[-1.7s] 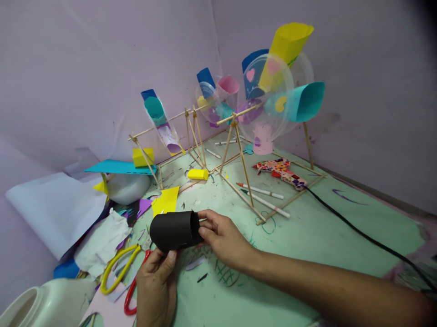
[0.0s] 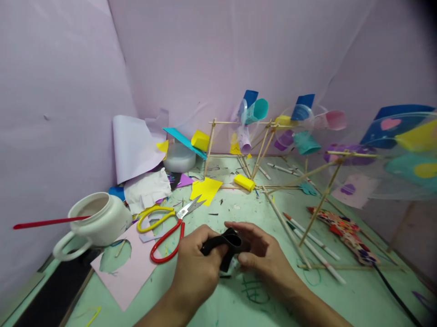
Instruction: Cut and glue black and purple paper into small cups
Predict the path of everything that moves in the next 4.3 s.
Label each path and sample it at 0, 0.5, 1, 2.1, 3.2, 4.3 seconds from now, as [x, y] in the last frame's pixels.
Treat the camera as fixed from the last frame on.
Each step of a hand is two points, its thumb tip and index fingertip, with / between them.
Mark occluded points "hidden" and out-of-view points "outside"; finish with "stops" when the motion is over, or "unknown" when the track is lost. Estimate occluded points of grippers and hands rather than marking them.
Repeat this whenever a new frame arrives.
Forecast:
black paper cup: [223, 245] [232, 245] [232, 235] [223, 220] [236, 235] [222, 200]
left hand: [226, 243]/[224, 251] [233, 244]/[227, 221] [235, 234]/[230, 243] [219, 220]/[220, 227] [239, 241]/[230, 239] [174, 201]/[170, 200]
right hand: [238, 255]/[231, 225] [240, 234]/[235, 236] [246, 228]/[246, 232] [249, 220]/[238, 226] [243, 244]/[237, 231] unknown

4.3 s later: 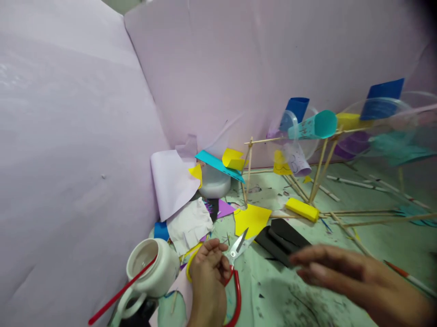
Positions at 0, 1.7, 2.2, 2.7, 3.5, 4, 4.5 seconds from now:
large pale lavender paper sheet: [173, 182] [173, 182] [157, 139] [167, 156] [181, 177] stops
crumpled white tissue: [190, 224] [190, 224] [190, 224] [190, 224] [213, 232] [211, 237] [217, 235]
left hand: [224, 248]/[218, 245] [220, 250]/[229, 264] stops

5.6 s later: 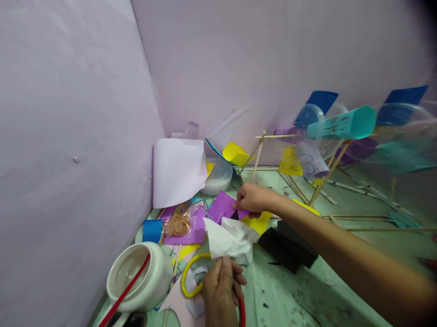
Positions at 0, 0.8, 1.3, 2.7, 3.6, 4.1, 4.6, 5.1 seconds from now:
long purple paper strip: [176, 193] [176, 193] [176, 193] [169, 168] [221, 94] [292, 249] outside outside
large pale lavender paper sheet: [179, 170] [171, 163] [154, 91] [184, 156] stops
yellow paper scrap: [210, 168] [202, 158] [197, 117] hidden [210, 169] stops
left hand: [230, 253]/[239, 274] [230, 252]/[237, 266] [230, 251]/[239, 268] [230, 251]/[240, 268] [259, 287]/[258, 274] [238, 276]/[243, 257] [254, 274]/[249, 263] [254, 273]/[244, 257]
right hand: [235, 209]/[241, 214] [196, 173]/[191, 173] [205, 119]/[206, 123] [177, 158]/[177, 160] [284, 73]/[277, 82] unknown

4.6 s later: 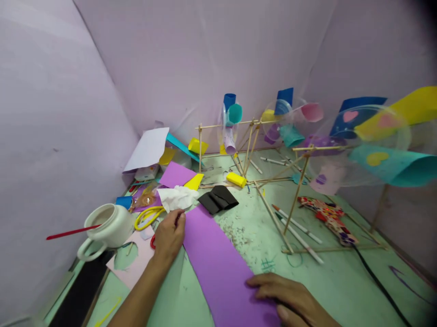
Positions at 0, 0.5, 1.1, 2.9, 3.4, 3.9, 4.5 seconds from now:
black paper cup: [224, 197] [224, 197] [224, 197] [238, 184] [225, 172] [225, 163] [225, 163]
black paper cup: [210, 203] [210, 203] [210, 203] [214, 191] hidden hidden [221, 188]
long purple paper strip: [222, 268] [230, 279] [237, 298] [203, 256] stops
left hand: [182, 213]/[185, 211] [183, 213]/[184, 209] [191, 227]/[190, 222] [207, 192]/[205, 190] unknown
right hand: [278, 316]/[256, 295] [279, 320]/[262, 300] [283, 314]/[262, 307] [250, 188]/[244, 188] [233, 171]/[230, 170] [216, 194]/[225, 173] [230, 191]/[227, 192]

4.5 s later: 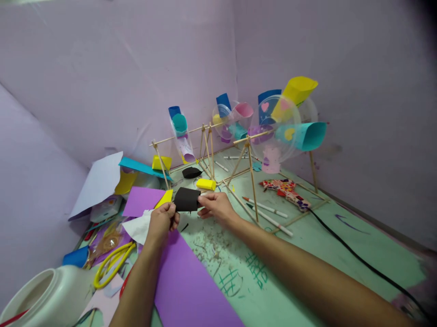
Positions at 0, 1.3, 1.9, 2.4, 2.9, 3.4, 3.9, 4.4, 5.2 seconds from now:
black paper cup: [187, 200] [185, 197] [184, 189] [183, 192] stops
long purple paper strip: [188, 286] [188, 286] [188, 286] [195, 305] [210, 272] [213, 267] [213, 244] [215, 247] [212, 244]
left hand: [178, 205]/[175, 212] [177, 203]/[176, 210] [178, 194]/[177, 192] [174, 247]/[164, 229] [169, 202]/[173, 197] [183, 290]/[200, 271] [196, 307]/[220, 273] [206, 305]/[223, 285] [206, 308]/[219, 288]
right hand: [198, 200]/[196, 202] [206, 197]/[202, 201] [207, 200]/[203, 201] outside/[213, 279] [226, 281]/[235, 261] [226, 264]/[240, 252] [226, 246]/[225, 240] [231, 287]/[227, 267] [190, 191]/[187, 189]

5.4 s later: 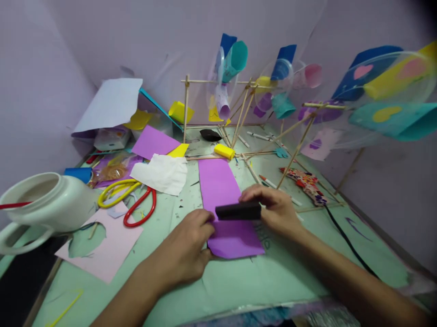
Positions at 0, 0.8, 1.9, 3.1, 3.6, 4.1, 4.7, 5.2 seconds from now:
black paper cup: [238, 212] [235, 241] [234, 234] [207, 147] stops
long purple paper strip: [227, 202] [227, 202] [227, 202] [227, 202] [227, 202] [227, 202] [227, 202] [239, 187]
left hand: [210, 247]/[220, 242] [207, 256]/[224, 225] [205, 251]/[222, 219] [208, 256]/[222, 221] [206, 240]/[221, 233] [192, 226]/[201, 226] [216, 204]/[214, 185] [265, 292]/[268, 248]
right hand: [245, 200]/[243, 202] [244, 234]/[243, 244] [247, 260]/[236, 207] [212, 157]/[219, 145] [250, 241]/[234, 233] [249, 241]/[235, 233] [261, 244]/[240, 238] [270, 215]/[262, 206]

